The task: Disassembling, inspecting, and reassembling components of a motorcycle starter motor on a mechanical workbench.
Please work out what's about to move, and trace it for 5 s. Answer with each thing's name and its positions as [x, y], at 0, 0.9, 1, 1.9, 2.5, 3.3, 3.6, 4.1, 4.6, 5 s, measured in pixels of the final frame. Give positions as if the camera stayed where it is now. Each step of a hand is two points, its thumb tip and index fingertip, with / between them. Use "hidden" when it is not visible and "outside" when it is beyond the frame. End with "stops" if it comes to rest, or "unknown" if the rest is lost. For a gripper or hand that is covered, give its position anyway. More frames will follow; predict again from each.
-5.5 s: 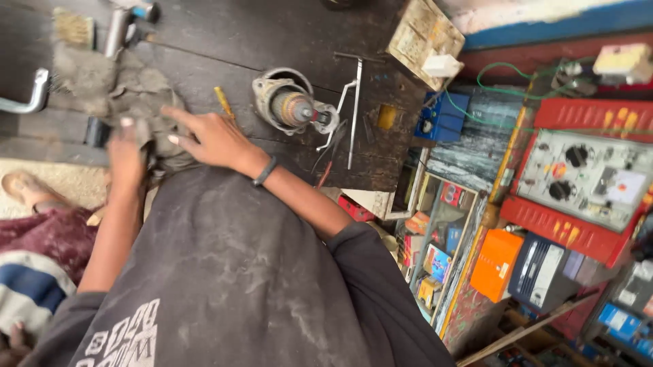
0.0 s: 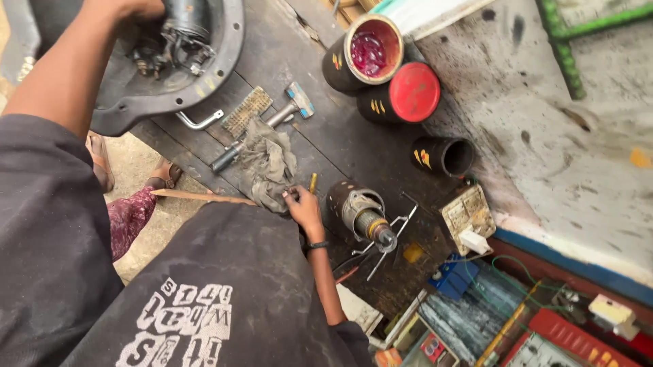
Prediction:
small cylindrical metal solenoid plunger: hidden hidden [148, 13] [262, 255] [269, 227] [370, 240] [372, 245] [384, 263] [398, 287] [409, 311]
right hand: [285, 193]/[291, 190] [298, 170]/[303, 161] [324, 143]/[332, 132] [341, 53]/[364, 47] [366, 54]/[374, 47] [347, 272]/[387, 261] [353, 275]/[402, 260] [352, 291]/[394, 272] [370, 323]/[412, 280] [376, 360]/[407, 288]

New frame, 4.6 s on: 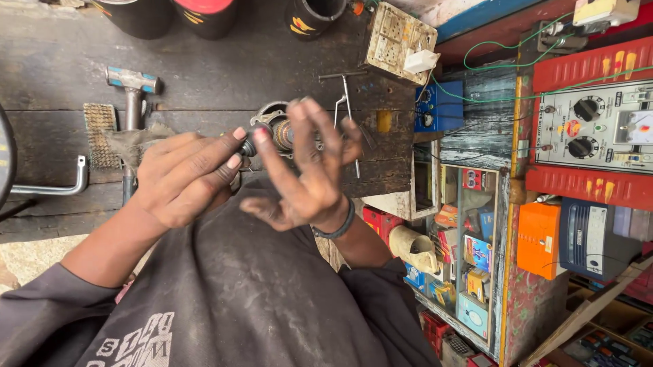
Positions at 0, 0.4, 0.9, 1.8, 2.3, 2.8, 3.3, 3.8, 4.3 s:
small cylindrical metal solenoid plunger: [248, 146] [258, 157] [266, 162] [270, 169] [271, 164] [268, 167] [274, 151] [265, 127] [262, 106]
left hand: [236, 160]/[230, 152] [241, 178]/[237, 163] [244, 189]/[253, 187] [247, 215]/[246, 188] [246, 202]/[241, 186] [242, 210]/[243, 186] [247, 201]/[239, 186] [235, 123]/[227, 132] [235, 97]/[228, 99]
right hand: [247, 201]/[265, 126] [273, 228]/[269, 138] [316, 248]/[275, 159] [323, 212]/[280, 138] [328, 237]/[298, 142] [323, 245]/[277, 150] [320, 245]/[261, 151] [285, 229]/[281, 139] [252, 171]/[269, 104]

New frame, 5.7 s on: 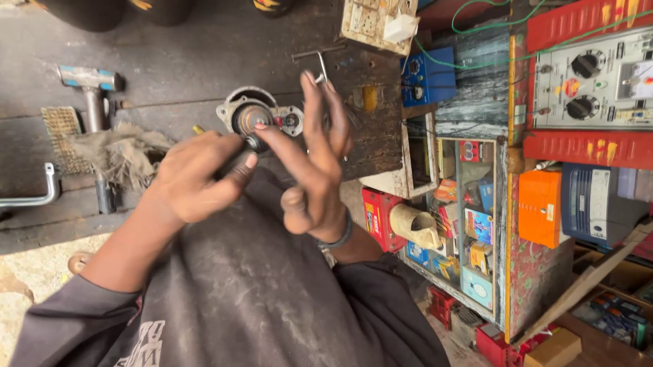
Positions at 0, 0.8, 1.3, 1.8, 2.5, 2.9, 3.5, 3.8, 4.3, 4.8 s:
small cylindrical metal solenoid plunger: [255, 143] [267, 158] [300, 169] [293, 164] [295, 122] [294, 128] [278, 128] [280, 128] [279, 121] [283, 122]
left hand: [254, 165]/[248, 164] [245, 144]/[229, 120] [281, 148]/[271, 131] [283, 159]/[270, 133] [235, 179]/[225, 164] [235, 180]/[221, 167] [231, 181]/[220, 169] [230, 180]/[216, 167] [234, 178]/[216, 167] [232, 175]/[220, 163]
right hand: [291, 187]/[265, 117] [313, 174]/[341, 127] [300, 180]/[316, 157] [299, 168]/[297, 152] [290, 130]/[287, 113] [289, 131]/[282, 114] [282, 137]/[272, 123] [281, 137]/[274, 120] [287, 117]/[293, 95] [280, 117]/[295, 89]

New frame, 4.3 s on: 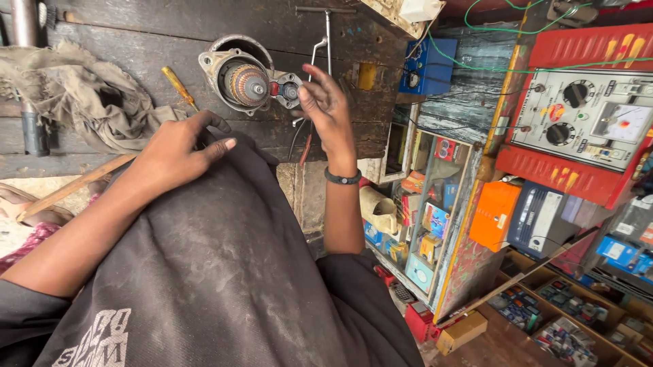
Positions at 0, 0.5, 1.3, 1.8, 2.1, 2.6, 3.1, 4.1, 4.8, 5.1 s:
left hand: [233, 144]/[210, 128] [230, 141]/[215, 124] [226, 131]/[205, 110] [227, 131]/[206, 112] [228, 131]/[209, 117] [227, 129]/[208, 115] [225, 123]/[204, 102] [228, 122]/[208, 106] [221, 104]/[199, 78] [223, 109]/[199, 81]
right hand: [301, 88]/[309, 64] [291, 87]/[308, 58] [305, 89]/[324, 66] [298, 91]/[319, 61] [299, 92]/[318, 62] [303, 88]/[319, 57] [307, 84]/[327, 50] [298, 84]/[322, 48] [304, 83]/[318, 52] [302, 81]/[316, 50]

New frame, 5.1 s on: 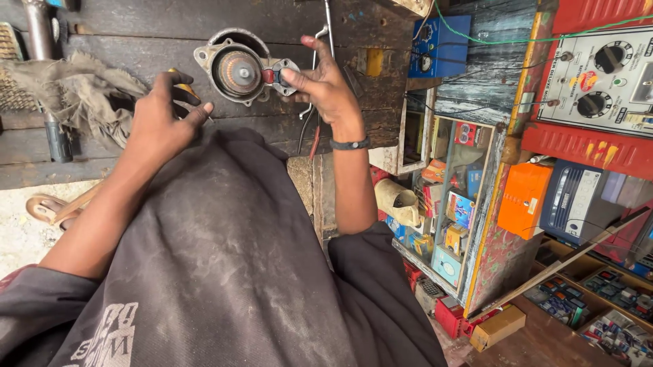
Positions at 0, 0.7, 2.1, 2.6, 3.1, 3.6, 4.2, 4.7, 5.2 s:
grey-brown cloth rag: [87, 97] [87, 97] [87, 97] [87, 97] [87, 97] [87, 97] [87, 97] [56, 101] [132, 86]
small cylindrical metal solenoid plunger: [285, 77] [283, 73] [284, 71] [285, 71] [282, 69] [269, 61] stops
starter motor housing with armature: [239, 71] [240, 68] [239, 71] [239, 69] [237, 67] [225, 58] stops
left hand: [210, 107]/[185, 82] [209, 112]/[184, 86] [244, 106]/[214, 36] [241, 106]/[210, 35] [239, 109]/[207, 36] [148, 108]/[77, 58] [106, 120]/[78, 111] outside/[32, 137] [107, 83]/[120, 90]
right hand: [287, 72]/[302, 39] [287, 66]/[295, 39] [283, 68]/[294, 31] [283, 72]/[295, 37] [286, 60]/[302, 29] [334, 44]/[317, 23] [245, 149]/[219, 141] [125, 122]/[60, 126] [73, 111]/[94, 137]

